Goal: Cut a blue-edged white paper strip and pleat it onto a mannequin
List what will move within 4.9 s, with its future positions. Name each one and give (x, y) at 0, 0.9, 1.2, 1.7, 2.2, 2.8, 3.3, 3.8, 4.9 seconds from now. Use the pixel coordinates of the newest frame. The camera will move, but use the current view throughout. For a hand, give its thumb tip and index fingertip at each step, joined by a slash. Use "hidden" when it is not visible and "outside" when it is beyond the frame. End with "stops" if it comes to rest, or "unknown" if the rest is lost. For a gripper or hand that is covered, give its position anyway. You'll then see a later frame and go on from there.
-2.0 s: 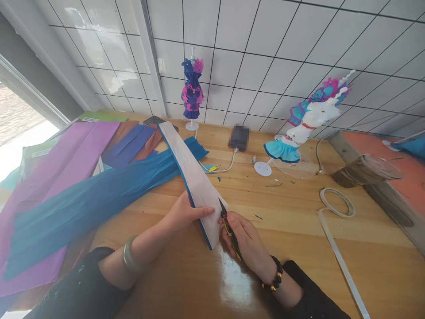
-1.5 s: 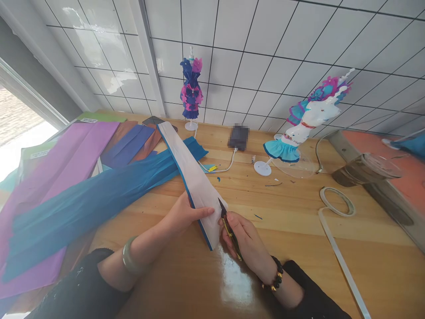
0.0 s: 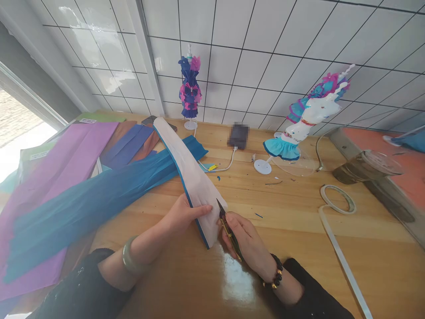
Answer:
blue-edged white paper strip: (194, 179) (198, 184) (197, 184) (198, 185) (198, 185) (199, 185) (192, 181) (194, 185) (207, 202)
black and yellow thread snips: (228, 229) (229, 229) (229, 229) (229, 229) (229, 229) (229, 230) (233, 224) (231, 228) (234, 211)
left hand: (213, 208)/(214, 202) (220, 219)/(217, 209) (219, 217)/(217, 206) (219, 218)/(217, 206) (220, 219)/(217, 208) (220, 219)/(217, 204) (210, 202)/(208, 196) (206, 195)/(209, 194) (217, 217)/(223, 215)
right hand: (227, 213)/(221, 230) (229, 210)/(228, 238) (228, 211)/(229, 240) (229, 211)/(229, 241) (228, 211)/(230, 240) (227, 211)/(230, 239) (237, 210)/(225, 222) (232, 215)/(222, 226) (227, 210)/(232, 225)

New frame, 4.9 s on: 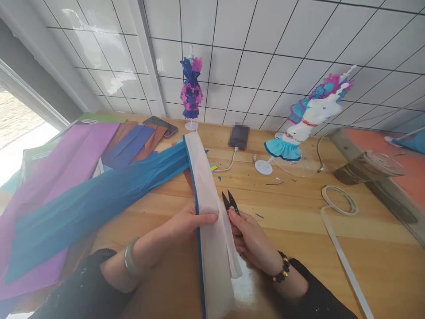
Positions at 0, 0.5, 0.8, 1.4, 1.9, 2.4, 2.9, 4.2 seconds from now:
blue-edged white paper strip: (209, 202) (213, 200) (214, 198) (207, 191) (204, 187) (205, 191) (204, 189) (205, 192)
black and yellow thread snips: (235, 212) (245, 207) (246, 206) (240, 208) (238, 209) (239, 209) (229, 224) (236, 238)
left hand: (218, 217)/(224, 215) (219, 216)/(225, 214) (219, 213)/(223, 210) (211, 200)/(214, 198) (206, 193)/(208, 192) (211, 201)/(211, 194) (208, 196)/(208, 193) (212, 207)/(211, 192)
right hand: (228, 210)/(233, 225) (229, 210)/(232, 213) (232, 206)/(232, 210) (227, 211)/(227, 205) (226, 218)/(225, 207) (226, 215)/(227, 205) (227, 218)/(218, 235) (232, 217)/(225, 241)

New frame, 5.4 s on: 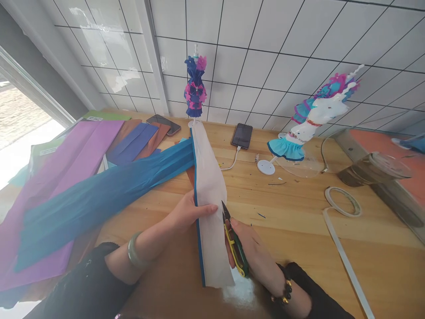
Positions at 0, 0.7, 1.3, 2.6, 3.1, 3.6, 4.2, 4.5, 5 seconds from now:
left hand: (218, 208)/(217, 197) (219, 209)/(218, 201) (219, 208)/(217, 200) (222, 216)/(221, 208) (222, 216)/(222, 208) (222, 216)/(223, 208) stops
right hand: (230, 216)/(233, 254) (229, 220)/(230, 241) (228, 221)/(228, 240) (230, 217)/(231, 238) (230, 218)/(227, 237) (231, 218)/(232, 236) stops

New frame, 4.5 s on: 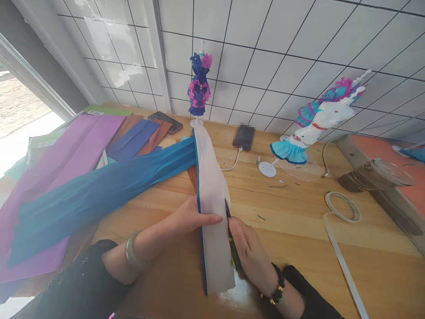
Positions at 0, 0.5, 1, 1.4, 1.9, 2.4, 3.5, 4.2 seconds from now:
black and yellow thread snips: (232, 235) (232, 235) (231, 235) (228, 237) (228, 238) (227, 238) (240, 219) (249, 212)
left hand: (223, 219)/(223, 210) (224, 220)/(224, 210) (221, 209)/(223, 206) (220, 211)/(218, 202) (218, 205)/(216, 199) (209, 189)/(212, 195) (211, 195)/(215, 198) (209, 194)/(219, 199)
right hand: (231, 220)/(231, 239) (231, 220)/(231, 239) (230, 221)/(231, 240) (228, 221)/(229, 242) (228, 223)/(230, 245) (228, 224)/(221, 243) (219, 222)/(230, 223) (243, 211)/(235, 219)

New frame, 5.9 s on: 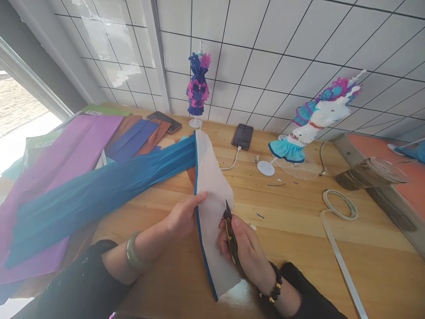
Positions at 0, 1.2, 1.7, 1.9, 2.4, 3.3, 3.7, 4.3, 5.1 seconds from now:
left hand: (213, 193)/(230, 208) (212, 194)/(226, 204) (211, 194)/(224, 202) (211, 194)/(223, 203) (211, 195)/(222, 208) stops

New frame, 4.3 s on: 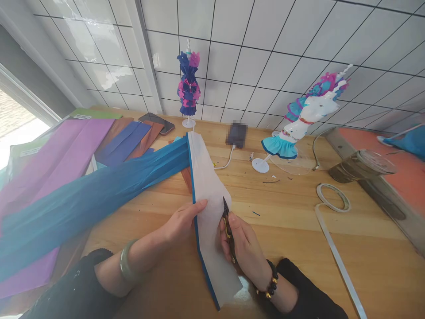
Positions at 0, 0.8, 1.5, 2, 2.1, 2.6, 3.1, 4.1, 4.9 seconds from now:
black and yellow thread snips: (228, 230) (229, 230) (230, 229) (230, 229) (231, 229) (231, 228) (232, 228) (232, 228) (251, 212)
right hand: (232, 212)/(221, 233) (232, 211)/(221, 231) (235, 208)/(221, 229) (235, 209)/(221, 229) (235, 208)/(222, 229) (234, 208)/(223, 228) (234, 207)/(223, 228) (235, 209)/(223, 228) (231, 209)/(241, 215)

